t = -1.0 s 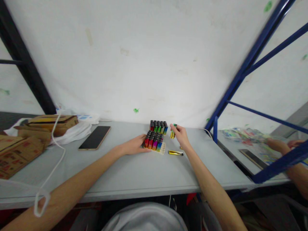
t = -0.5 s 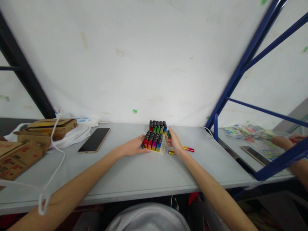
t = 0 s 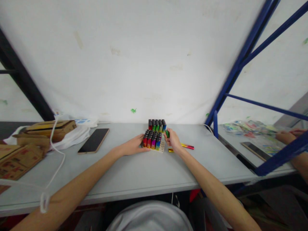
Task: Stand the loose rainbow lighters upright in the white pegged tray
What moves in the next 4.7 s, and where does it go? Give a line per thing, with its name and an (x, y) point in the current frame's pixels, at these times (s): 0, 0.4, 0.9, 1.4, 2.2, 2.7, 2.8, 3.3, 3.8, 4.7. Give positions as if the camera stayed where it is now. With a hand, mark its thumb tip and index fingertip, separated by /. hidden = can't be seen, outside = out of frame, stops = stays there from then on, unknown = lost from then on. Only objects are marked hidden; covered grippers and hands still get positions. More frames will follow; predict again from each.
yellow-gold rainbow lighter: (172, 150) (172, 150) (172, 150) (172, 150) (172, 127) (171, 136) (171, 136) (172, 135) (171, 134) (164, 141)
right hand: (166, 126)/(166, 137) (163, 131)/(165, 132) (162, 137)/(165, 136) (176, 150)/(174, 143) (172, 121)/(171, 123) (171, 130)/(173, 138) (170, 131)/(172, 139) (171, 129)/(172, 139) (172, 126)/(166, 133) (165, 137)/(168, 139)

